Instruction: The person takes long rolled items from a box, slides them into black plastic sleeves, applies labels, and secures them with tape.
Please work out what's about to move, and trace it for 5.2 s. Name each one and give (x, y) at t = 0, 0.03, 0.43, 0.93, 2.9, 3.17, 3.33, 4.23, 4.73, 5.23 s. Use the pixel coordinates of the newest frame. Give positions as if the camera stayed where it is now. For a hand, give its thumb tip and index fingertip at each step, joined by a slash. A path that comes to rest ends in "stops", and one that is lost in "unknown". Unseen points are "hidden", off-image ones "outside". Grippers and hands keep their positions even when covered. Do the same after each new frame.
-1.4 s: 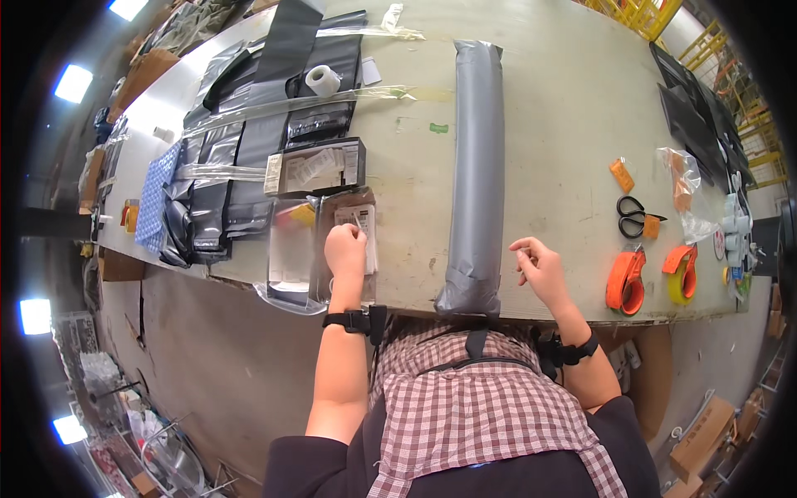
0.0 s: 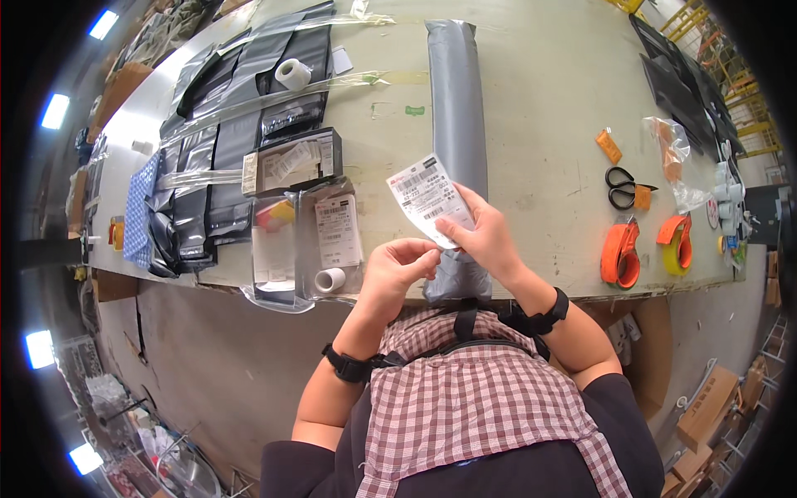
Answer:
long gray plastic-wrapped roll: (458, 156) (458, 156) (458, 156) (458, 156) (458, 156) (458, 156) (451, 229) (414, 237) (400, 243) (406, 247)
white printed shipping label: (430, 199) (428, 202) (455, 217) (549, 156) (453, 216) (453, 216) (450, 217) hidden hidden hidden
orange tape dispenser with green-printed tape: (620, 254) (620, 254) (620, 254) (620, 254) (536, 369) (498, 358) (450, 396) (431, 372) (495, 377) (559, 312)
left hand: (436, 250)/(436, 247) (437, 250)/(437, 247) (439, 247)/(436, 250) (351, 339)/(350, 337) (378, 319)/(379, 317) (399, 312)/(382, 299) (412, 311)/(433, 318) (386, 344)/(376, 319) (408, 342)/(374, 314) (410, 347)/(401, 318)
right hand: (443, 217)/(444, 194) (442, 218)/(446, 192) (446, 249)/(445, 243) (560, 153)/(548, 148) (546, 354)/(541, 344) (510, 340)/(517, 334) (471, 369)/(480, 351) (454, 348)/(459, 335) (514, 352)/(526, 340) (565, 284)/(569, 287)

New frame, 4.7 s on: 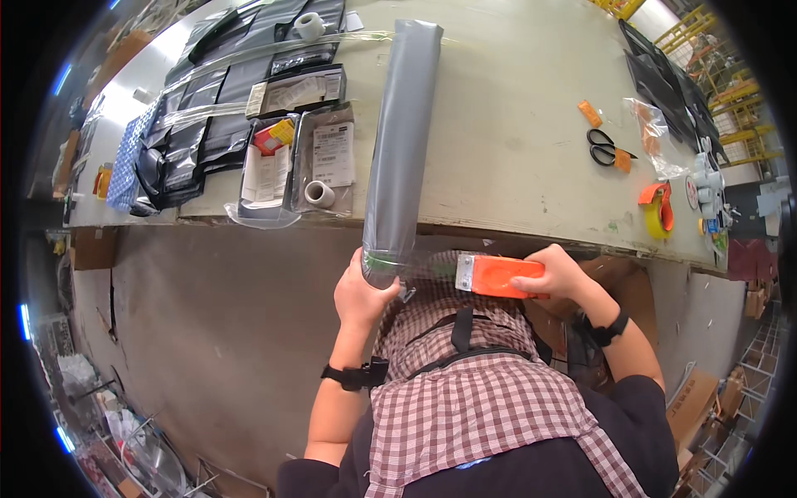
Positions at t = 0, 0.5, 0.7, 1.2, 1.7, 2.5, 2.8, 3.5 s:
long gray plastic-wrapped roll: (401, 152) (404, 157) (433, 152) (513, 164) (526, 9) hidden hidden hidden
orange tape dispenser with green-printed tape: (501, 275) (556, 223) (597, 184) (601, 171) (601, 171) (574, 187) (591, 182) (591, 182)
left hand: (396, 276)/(363, 243) (399, 280)/(388, 256) (440, 271)/(430, 246) (486, 223)/(494, 224) (455, 6)/outside (405, 223)/(410, 218) (411, 234)/(417, 229) (393, 246)/(398, 242)
right hand: (511, 280)/(521, 274) (557, 220)/(561, 228) (568, 197)/(585, 186) (572, 285)/(538, 279) (628, 134)/(597, 105) (528, 215)/(544, 196) (531, 207)/(548, 194) (540, 226)/(554, 204)

